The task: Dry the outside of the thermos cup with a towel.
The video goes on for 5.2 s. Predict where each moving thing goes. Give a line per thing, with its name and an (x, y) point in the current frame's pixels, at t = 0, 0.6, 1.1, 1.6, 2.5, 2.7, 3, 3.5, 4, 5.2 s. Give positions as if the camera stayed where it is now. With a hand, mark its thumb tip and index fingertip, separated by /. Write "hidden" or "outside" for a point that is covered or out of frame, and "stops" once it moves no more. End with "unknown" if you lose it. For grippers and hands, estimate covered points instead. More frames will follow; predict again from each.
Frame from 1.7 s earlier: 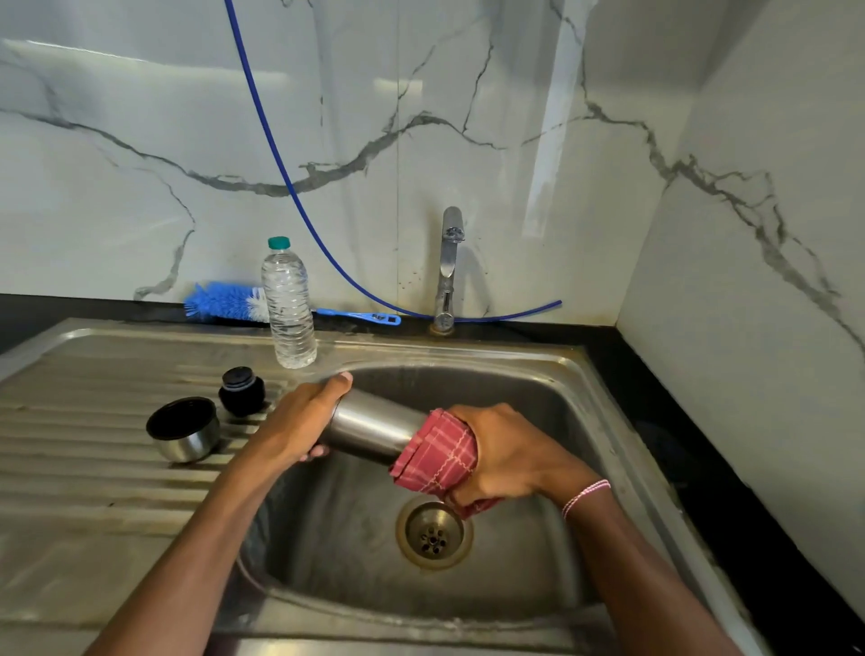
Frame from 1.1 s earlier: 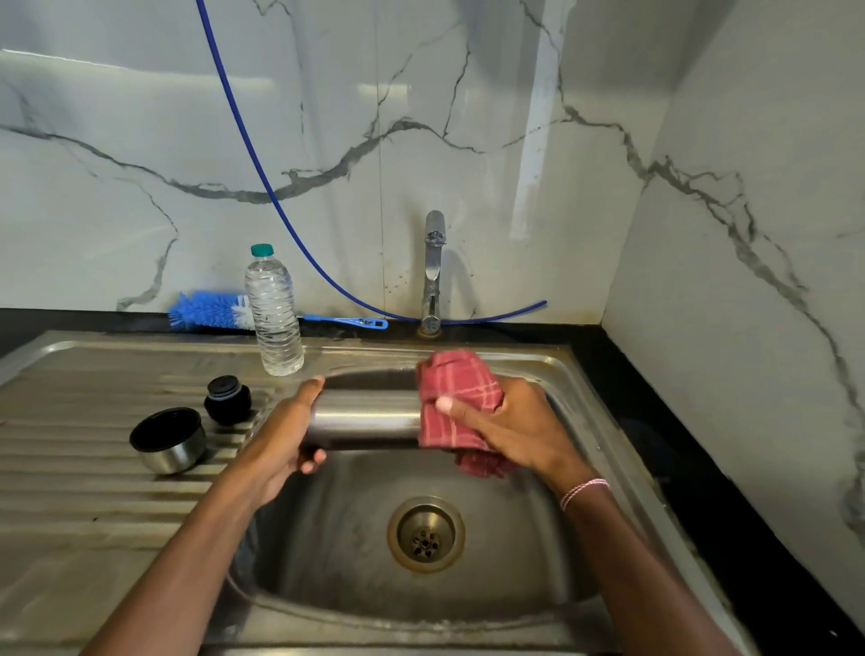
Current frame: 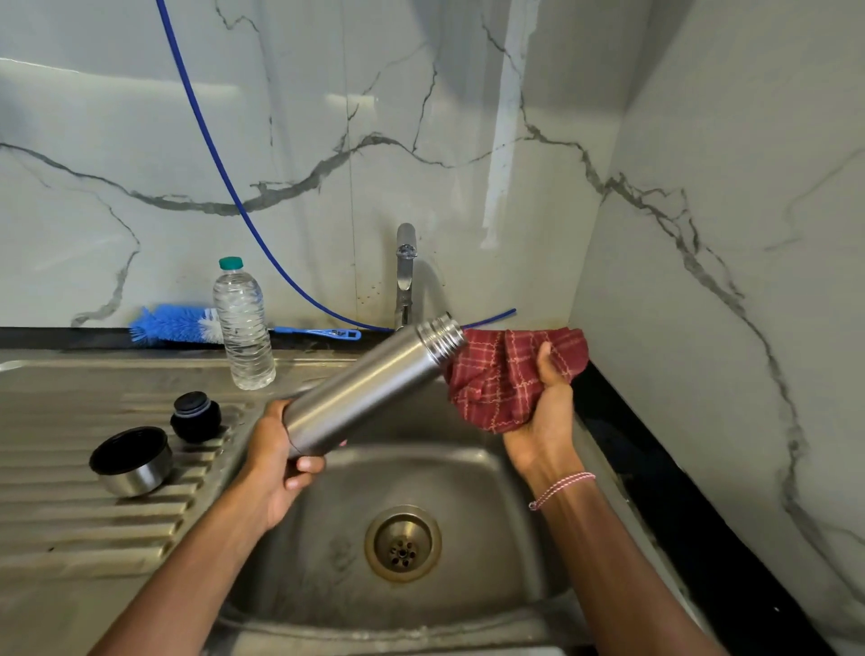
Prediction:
stainless steel thermos: (370, 387) (371, 382) (360, 376) (358, 376) (351, 368) (353, 371) (341, 367) (332, 365) (345, 367) (391, 379)
red checked towel: (507, 375) (476, 415) (452, 432) (458, 469) (419, 466) (418, 455) (429, 414) (437, 430) (433, 446) (653, 518)
left hand: (294, 404)/(320, 410) (292, 409)/(320, 416) (284, 405)/(312, 412) (282, 405)/(316, 413) (286, 413)/(329, 420) (286, 413)/(328, 420) (274, 415)/(319, 418) (266, 416)/(313, 417) (281, 410)/(328, 416) (322, 423)/(365, 436)
right hand: (536, 347)/(517, 347) (470, 427)/(507, 378) (491, 378)/(462, 396) (458, 438)/(464, 434) (428, 422)/(422, 418) (426, 428)/(423, 415) (444, 423)/(433, 405) (458, 412)/(450, 397) (448, 427)/(453, 409) (388, 390)/(428, 358)

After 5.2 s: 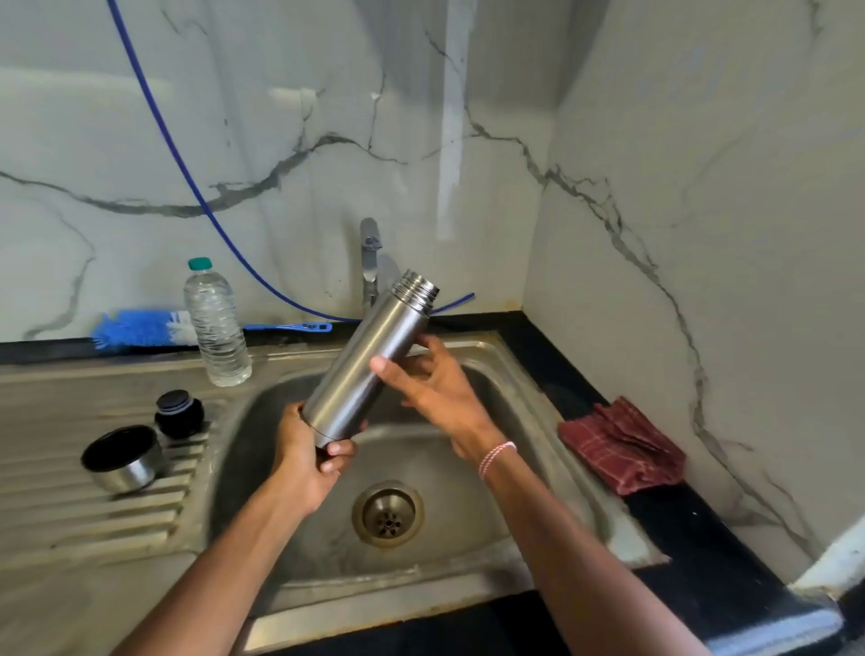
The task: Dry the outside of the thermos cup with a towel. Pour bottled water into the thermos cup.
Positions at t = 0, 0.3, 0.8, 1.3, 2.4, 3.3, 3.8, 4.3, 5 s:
stainless steel thermos: (369, 361) (382, 369) (348, 410) (322, 416) (60, 445) (67, 440) stops
clear plastic water bottle: (216, 326) (216, 326) (216, 326) (216, 326) (216, 326) (216, 326) (217, 325) (310, 340) (387, 446)
teal bottle cap: (200, 264) (200, 264) (200, 264) (200, 264) (200, 264) (200, 264) (204, 263) (293, 263) (343, 370)
left hand: (307, 407)/(348, 415) (318, 405)/(341, 423) (313, 418)/(325, 423) (341, 401)/(309, 382) (103, 431)/(23, 388) (195, 419)/(200, 405) (243, 389)/(248, 378) (248, 389)/(252, 381) (338, 374)/(357, 350)
right hand: (369, 367)/(401, 339) (355, 367)/(403, 345) (314, 417)/(353, 376) (305, 440)/(318, 373) (53, 496)/(100, 424) (223, 339)/(226, 325) (193, 329)/(225, 297) (284, 329)/(309, 296) (351, 433)/(348, 433)

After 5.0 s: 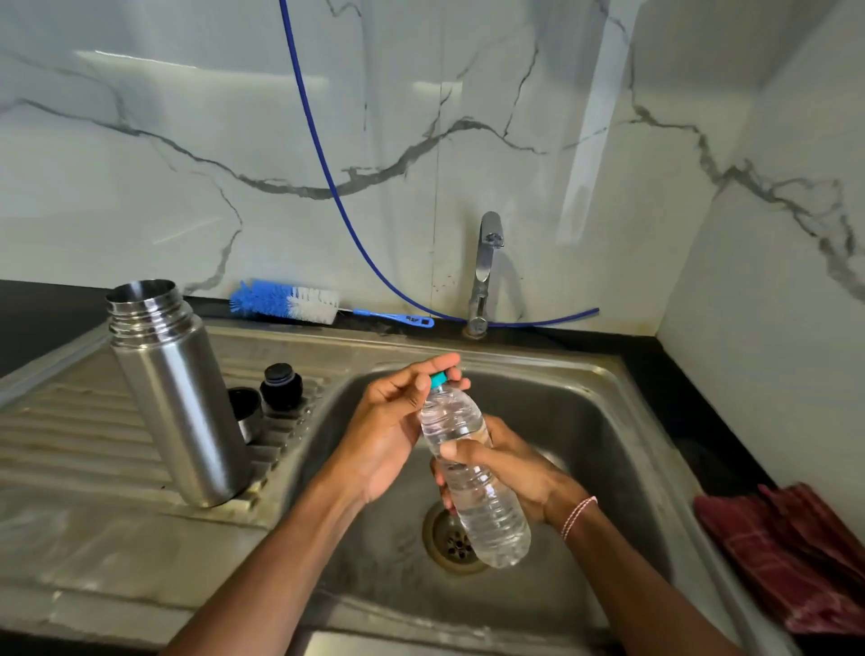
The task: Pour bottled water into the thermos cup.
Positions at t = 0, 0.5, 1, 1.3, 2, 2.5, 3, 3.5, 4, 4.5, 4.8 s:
stainless steel thermos: (180, 399) (180, 399) (180, 399) (180, 399) (180, 399) (180, 399) (179, 396) (420, 421) (423, 428) (431, 434) (434, 438)
clear plastic water bottle: (473, 473) (464, 439) (470, 445) (468, 442) (471, 440) (461, 448) (462, 450) (528, 417) (527, 423) (549, 426) (555, 428)
teal bottle cap: (438, 379) (412, 381) (382, 398) (374, 351) (364, 354) (357, 357) stops
left hand: (432, 382)/(456, 358) (432, 382)/(420, 361) (377, 380)/(387, 391) (366, 348)/(373, 347) (352, 345)/(363, 346) (303, 382)/(285, 358) (239, 381)/(126, 377) (455, 426)/(409, 376) (455, 454)/(427, 383) (453, 468)/(436, 387) (455, 474)/(444, 389)
right hand: (436, 451)/(432, 447) (429, 448)/(456, 402) (430, 436)/(458, 401) (427, 437)/(455, 400) (428, 430)/(453, 403) (415, 439)/(440, 406) (418, 438)/(441, 407) (484, 401)/(512, 373) (481, 427)/(509, 380) (513, 449)/(526, 387) (520, 454)/(527, 383)

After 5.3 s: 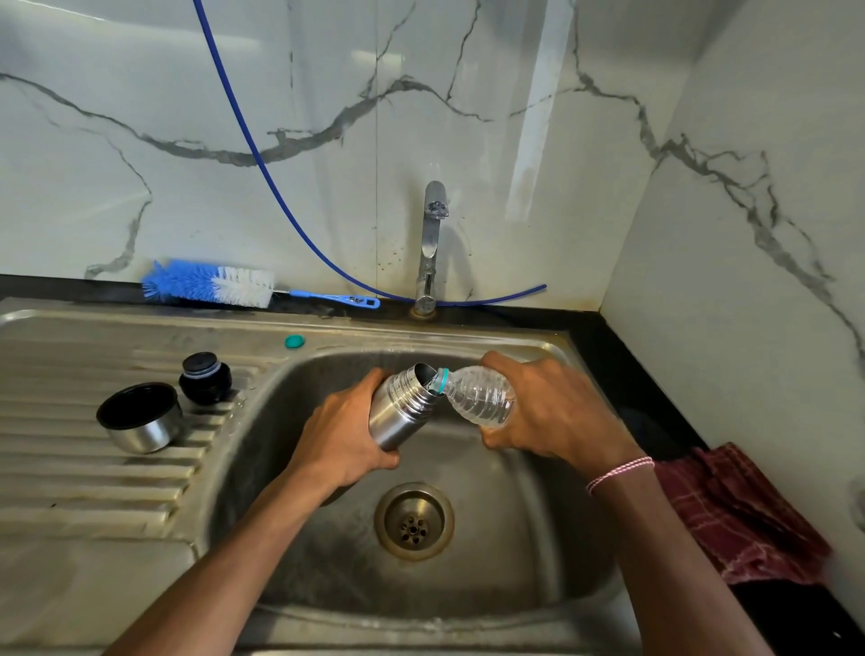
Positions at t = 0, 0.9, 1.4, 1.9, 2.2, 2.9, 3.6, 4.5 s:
left hand: (409, 462)/(394, 378) (408, 466)/(395, 380) (409, 469)/(397, 382) (408, 472)/(396, 384) (406, 474)/(395, 387) (409, 475)/(397, 390) (409, 476)/(393, 389) (407, 478)/(398, 397)

